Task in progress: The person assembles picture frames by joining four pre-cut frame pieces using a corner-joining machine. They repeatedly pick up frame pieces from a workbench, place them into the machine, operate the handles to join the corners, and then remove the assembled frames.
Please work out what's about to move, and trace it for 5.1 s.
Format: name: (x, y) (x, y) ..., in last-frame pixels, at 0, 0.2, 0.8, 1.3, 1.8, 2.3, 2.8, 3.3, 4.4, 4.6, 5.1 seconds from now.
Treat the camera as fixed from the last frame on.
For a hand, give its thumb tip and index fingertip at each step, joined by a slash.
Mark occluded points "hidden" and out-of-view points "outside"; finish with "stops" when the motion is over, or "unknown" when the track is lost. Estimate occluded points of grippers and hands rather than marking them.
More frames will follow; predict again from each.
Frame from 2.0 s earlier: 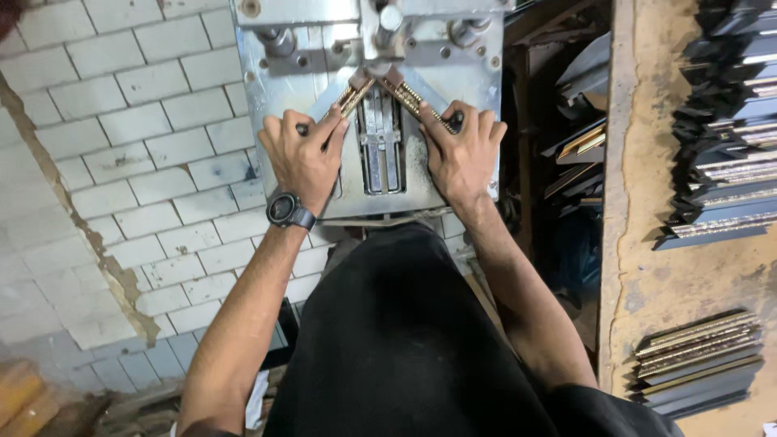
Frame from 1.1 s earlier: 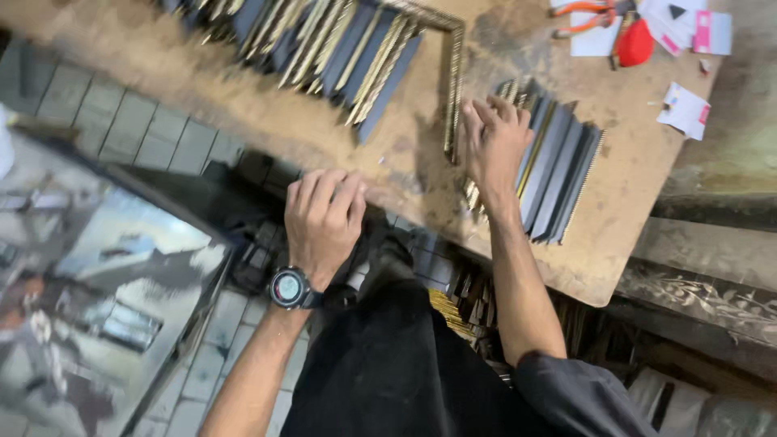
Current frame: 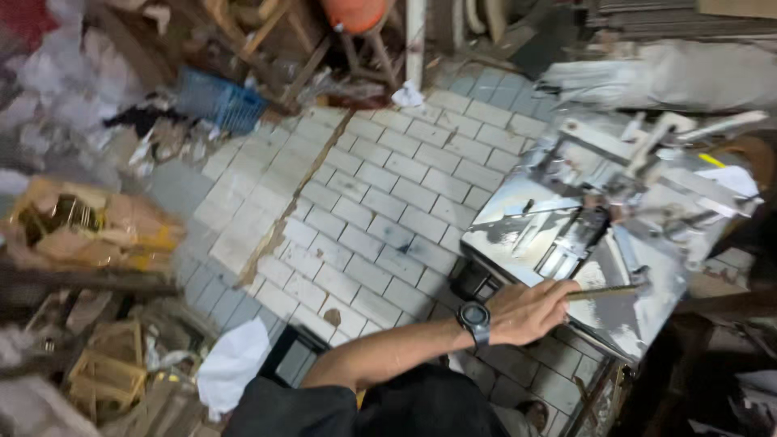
long gold frame strip: outside outside outside outside outside outside outside outside (517, 329) (507, 309) (504, 304)
short gold frame strip: outside outside outside outside outside outside outside hidden (548, 233) (553, 223) (549, 224)
long gold frame strip: (592, 293) (520, 241) (510, 192) (511, 195) (517, 188) (523, 180) (473, 227) (497, 294) (507, 197) stops
short gold frame strip: hidden (575, 290) (546, 233) (550, 215) (555, 207) (564, 202) (517, 245) (436, 313) (454, 258) (457, 258) (461, 257)
left hand: (563, 304)/(573, 289) (485, 250)/(499, 233) (499, 201)/(500, 189) (500, 207)/(506, 194) (504, 201)/(508, 189) (505, 199)/(510, 187) (465, 239)/(464, 224) (481, 283)/(486, 273) (493, 206)/(503, 195) stops
right hand: (657, 395)/(678, 394) (570, 303)/(584, 287) (555, 259)/(560, 241) (553, 239)/(559, 223) (554, 231)/(563, 216) (559, 229)/(563, 213) (526, 270)/(543, 262) outside (554, 252)/(558, 236) (557, 239)/(567, 225) (550, 237)/(558, 228)

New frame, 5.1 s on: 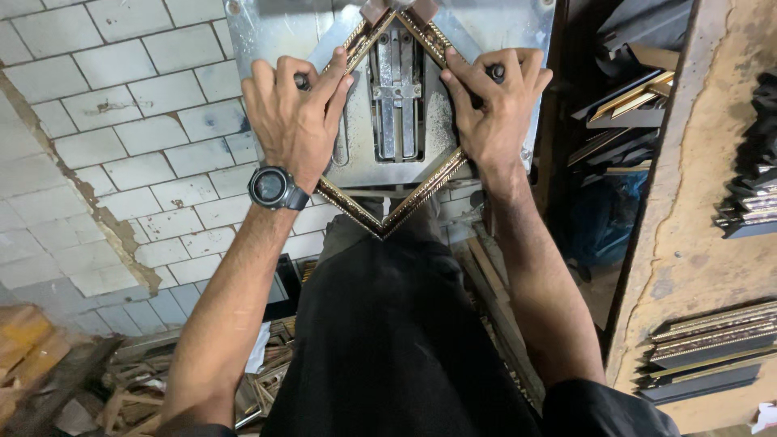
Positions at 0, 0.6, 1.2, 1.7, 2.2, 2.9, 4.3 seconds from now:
long gold frame strip: (429, 188) (425, 188) (414, 192) (421, 160) (290, 160) (353, 72) (318, 140)
short gold frame strip: (432, 44) (432, 44) (410, 67) (286, 124) (277, 265) (350, 218) (278, 238)
long gold frame strip: (358, 49) (349, 50) (328, 66) (265, 185) (389, 257) (439, 208) (381, 280)
short gold frame strip: (346, 204) (341, 211) (333, 209) (363, 252) (411, 156) (451, 58) (441, 159)
left hand: (345, 87)/(340, 60) (351, 93)/(346, 71) (321, 112)/(268, 90) (313, 266)/(307, 244) (382, 100)/(373, 103) (370, 85)/(363, 57) (305, 236)/(253, 242)
right hand: (446, 82)/(452, 61) (442, 84)/(452, 67) (445, 88)/(463, 72) (511, 123)/(511, 82) (463, 169)/(475, 87) (470, 105)/(474, 76) (427, 213)/(421, 176)

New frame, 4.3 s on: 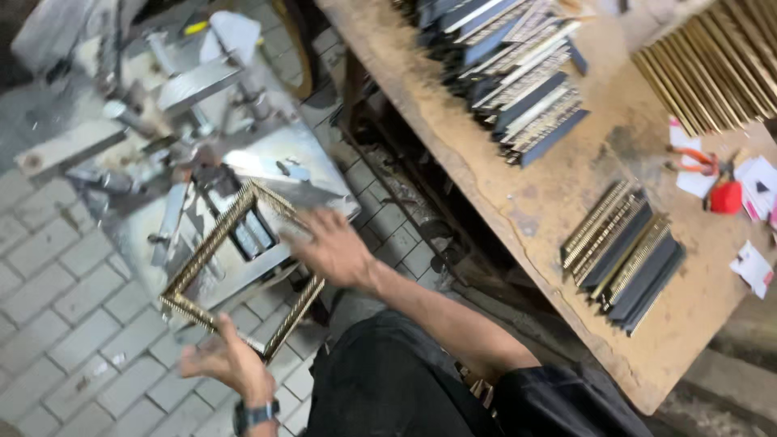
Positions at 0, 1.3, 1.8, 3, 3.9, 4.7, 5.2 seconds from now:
long gold frame strip: hidden hidden (565, 131) (254, 192) (252, 177) (242, 189) (646, 118)
short gold frame strip: hidden hidden (677, 270) (306, 172) (303, 157) (301, 167) (655, 184)
left hand: (219, 303)/(187, 330) (605, 151)/(612, 133) (577, 165)/(565, 149) (260, 205)/(245, 190) (258, 195)/(248, 184) (250, 209)/(240, 203) (447, 239)/(443, 225)
right hand: (301, 250)/(278, 226) outside (666, 274)/(683, 274) (322, 174)/(308, 159) (316, 170)/(315, 158) (325, 180)/(328, 155) (642, 204)/(658, 201)

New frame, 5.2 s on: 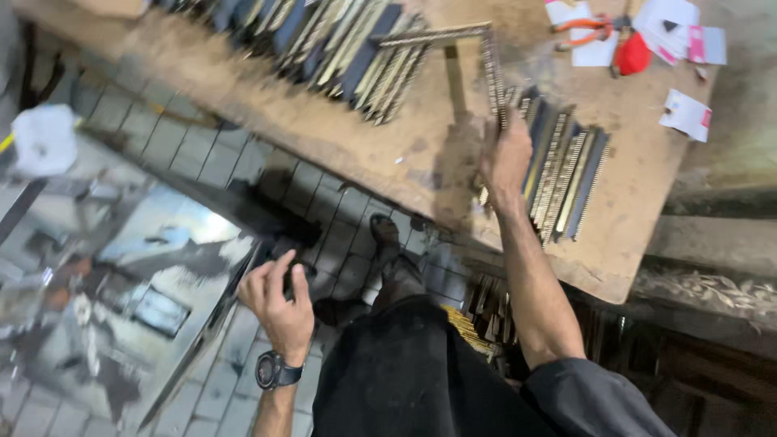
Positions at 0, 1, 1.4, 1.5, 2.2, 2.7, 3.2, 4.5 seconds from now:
long gold frame strip: (435, 34) (435, 10) stops
long gold frame strip: hidden hidden (119, 274) (94, 286) (104, 265) (101, 262) (106, 280) (327, 202)
short gold frame strip: hidden (597, 157) (316, 203) (240, 228) (138, 222) (130, 220) (141, 233) (332, 272)
left hand: (297, 268)/(288, 255) (337, 101)/(329, 95) (136, 306)/(120, 297) (118, 315)/(98, 309) (127, 284)/(103, 276) (119, 279)/(101, 275) (123, 286)/(103, 280) (308, 227)/(300, 200)
right hand: (480, 121)/(495, 108) (600, 155)/(604, 154) (355, 223)/(341, 202) (280, 239)/(259, 224) (172, 222)/(148, 217) (163, 224)/(145, 216) (167, 229)/(144, 225) (368, 186)/(356, 159)

